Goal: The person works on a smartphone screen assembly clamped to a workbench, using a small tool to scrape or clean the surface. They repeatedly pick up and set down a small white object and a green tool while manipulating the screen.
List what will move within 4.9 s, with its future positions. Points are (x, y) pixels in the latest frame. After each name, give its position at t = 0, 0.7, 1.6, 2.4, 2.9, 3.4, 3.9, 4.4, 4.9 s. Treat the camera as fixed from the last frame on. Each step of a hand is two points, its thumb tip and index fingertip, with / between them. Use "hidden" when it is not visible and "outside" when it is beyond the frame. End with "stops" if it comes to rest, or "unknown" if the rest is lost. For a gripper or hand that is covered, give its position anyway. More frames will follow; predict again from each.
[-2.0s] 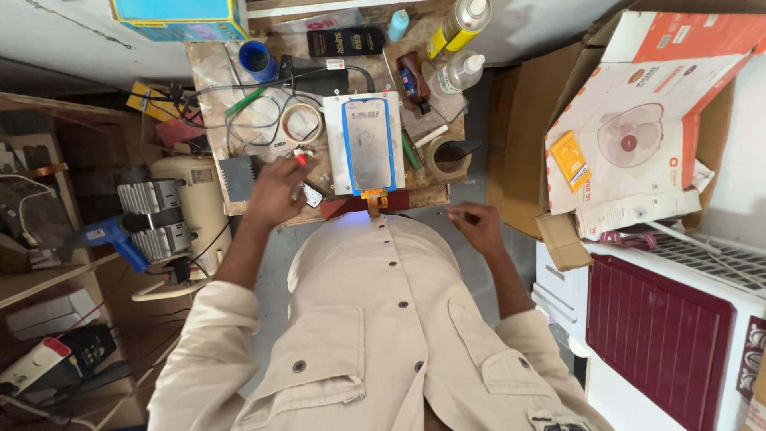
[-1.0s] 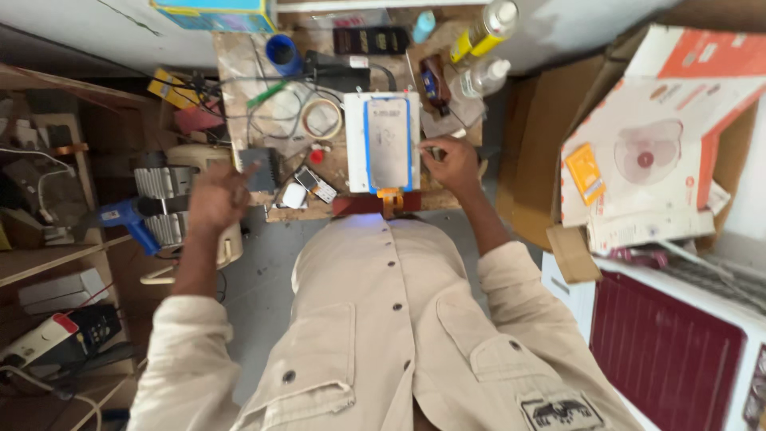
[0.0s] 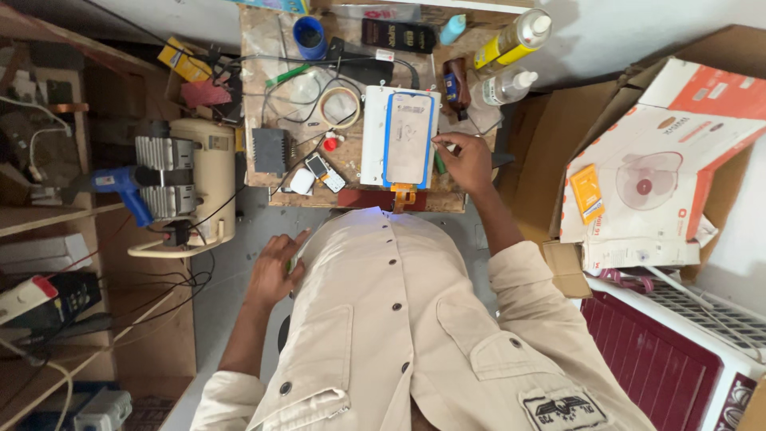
small green wire tool: (291, 265) hidden hidden hidden (316, 228) (307, 260) (291, 252) hidden hidden
left hand: (301, 262)/(308, 229) (358, 178)/(382, 145) (311, 185)/(331, 156) (280, 228)/(295, 198) (326, 224)/(335, 191) (322, 257)/(323, 226) (303, 244)/(305, 218) (346, 180)/(370, 159) (237, 176)/(254, 155)
right hand: (438, 146)/(437, 138) (545, 201)/(546, 195) (473, 224)/(477, 217) (453, 168)/(453, 159) (494, 105)/(497, 101) (459, 137)/(459, 128) (458, 145)/(460, 138) (532, 205)/(536, 199) (430, 167)/(431, 158)

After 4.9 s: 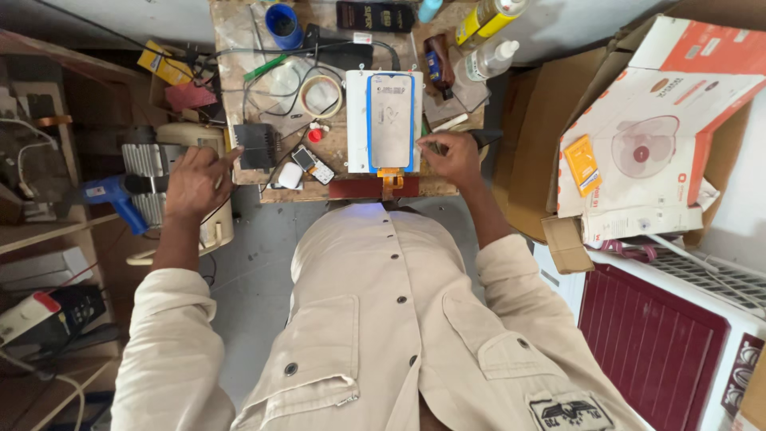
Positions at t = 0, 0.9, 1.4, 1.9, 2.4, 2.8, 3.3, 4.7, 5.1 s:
small green wire tool: hidden hidden (287, 238) hidden hidden hidden hidden hidden (226, 151)
left hand: (224, 173)/(239, 150) (301, 171)/(323, 147) (294, 232)/(303, 203) (329, 218)/(336, 190) (289, 274)/(296, 247) (276, 203)/(292, 174) (316, 183)/(338, 154) (271, 162)/(295, 131) (233, 155)/(250, 126)
right hand: (421, 147)/(421, 137) (483, 200)/(485, 192) (457, 114)/(458, 111) (489, 87)/(492, 79) (424, 136)/(423, 129) (476, 166)/(478, 160) (513, 204)/(516, 199) (460, 210)/(459, 203) (427, 183)/(428, 178)

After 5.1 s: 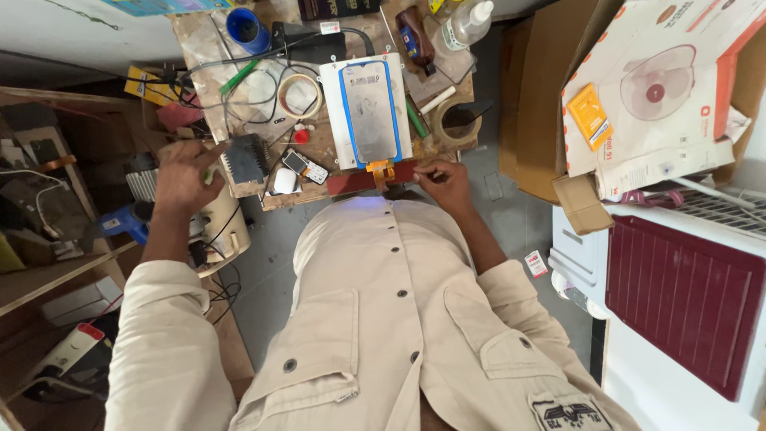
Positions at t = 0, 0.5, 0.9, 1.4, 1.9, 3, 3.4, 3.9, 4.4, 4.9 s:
blue-framed smartphone screen: (370, 114) (372, 120) (372, 119) (378, 113) (381, 109) (385, 103) (390, 101) (417, 101) (419, 104) (398, 109)
small green wire tool: (208, 176) (210, 174) (211, 172) (212, 169) (255, 150) (332, 165) (299, 192) (275, 256) (282, 270) (291, 264)
left hand: (217, 178)/(228, 147) (310, 170)/(327, 149) (304, 155)/(317, 144) (227, 159)/(239, 140) (267, 148)/(283, 129) (339, 158)/(363, 135) (308, 188)/(327, 162) (281, 250)/(295, 222) (288, 260)/(296, 232) (297, 257)/(302, 228)
right hand: (416, 176)/(417, 171) (473, 250)/(472, 245) (474, 237)/(472, 230) (423, 183)/(423, 180) (431, 227)/(430, 224) (476, 247)/(476, 242) (475, 214)/(475, 207) (460, 149)/(459, 142) (454, 146)/(454, 142) (467, 146)/(468, 140)

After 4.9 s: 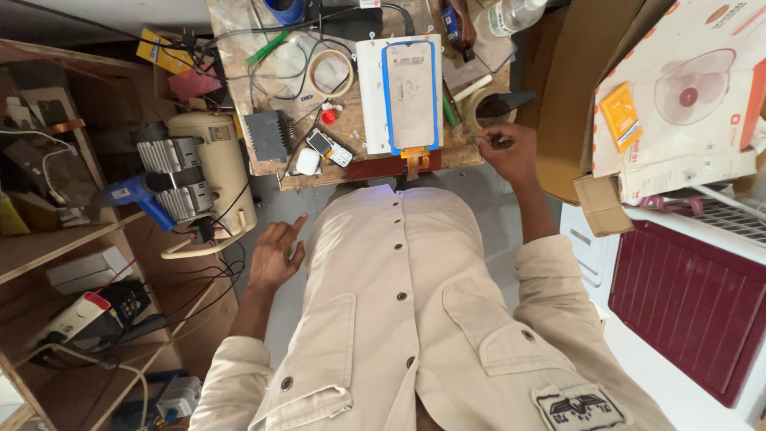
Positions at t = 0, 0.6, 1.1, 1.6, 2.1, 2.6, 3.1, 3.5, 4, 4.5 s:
blue-framed smartphone screen: (410, 97) (387, 100) (383, 106) (380, 107) (382, 103) (378, 108) (378, 109) (380, 105) (372, 105) (379, 104)
small green wire tool: (292, 251) (323, 226) (299, 296) (301, 270) (300, 274) (300, 276) (293, 262) hidden hidden hidden
left hand: (299, 244)/(305, 216) (332, 220)/(337, 185) (308, 288)/(309, 260) (308, 263)/(306, 234) (314, 283)/(315, 248) (306, 270)/(302, 241) (297, 255)/(297, 239) (275, 243)/(272, 244) (270, 189)/(269, 193) (339, 174)/(343, 176)
right hand: (480, 140)/(482, 134) (535, 140)/(537, 135) (432, 145)/(429, 137) (466, 146)/(465, 142) (440, 152)/(439, 145) (438, 166)/(438, 162) (438, 182)/(437, 176) (430, 172)/(429, 167) (479, 131)/(480, 127) (539, 124)/(543, 120)

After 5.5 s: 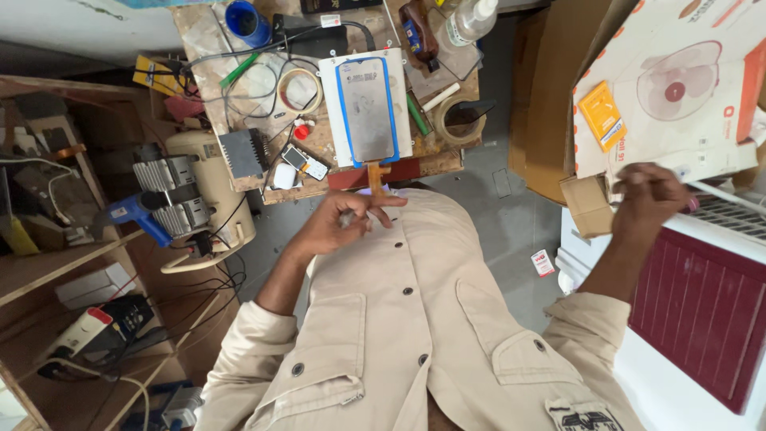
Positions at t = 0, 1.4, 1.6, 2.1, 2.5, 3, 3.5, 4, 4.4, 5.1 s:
blue-framed smartphone screen: (367, 111) (368, 105) (368, 105) (368, 105) (368, 105) (368, 105) (366, 116) (377, 120) (372, 123) (385, 108)
left hand: (366, 221)/(345, 217) (297, 7)/(292, 4) (294, 8)/(287, 0) (279, 22)/(264, 1) (273, 27)/outside (270, 22)/(265, 12) (187, 67)/(182, 72) (228, 120)/(225, 128) (283, 174)/(285, 153) (319, 188)/(313, 178)
right hand: (631, 170)/(643, 168) (490, 133)/(493, 125) (494, 131)/(497, 122) (491, 131)/(494, 122) (489, 129)/(490, 120) (475, 131)/(477, 122) (406, 107)/(404, 95) (443, 127)/(444, 121) (487, 130)/(485, 125) (529, 161)/(531, 159)

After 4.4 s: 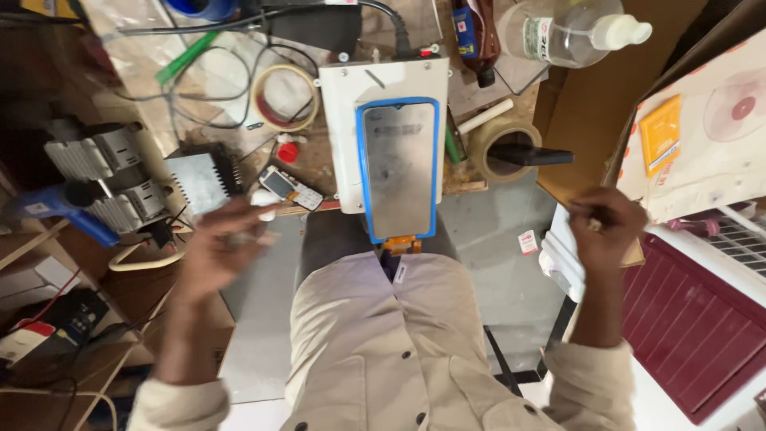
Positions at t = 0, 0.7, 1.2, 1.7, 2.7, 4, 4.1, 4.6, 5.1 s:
blue-framed smartphone screen: (399, 170) (421, 144) (421, 156) (402, 150) (413, 164) stops
left hand: (261, 238)/(265, 213) (314, 257)/(306, 242) (320, 287)/(316, 277) (365, 170)/(357, 172) (332, 182)/(331, 182) (232, 220)/(222, 238) (241, 229)/(224, 248) (524, 240)/(539, 217) (628, 275)/(639, 270)
right hand: (565, 201)/(566, 197) (605, 238)/(610, 239) (603, 225)/(604, 225) (603, 238)/(605, 233) (609, 222)/(609, 213) (643, 179)/(643, 168) (707, 175)/(709, 165) (705, 201)/(704, 196) outside

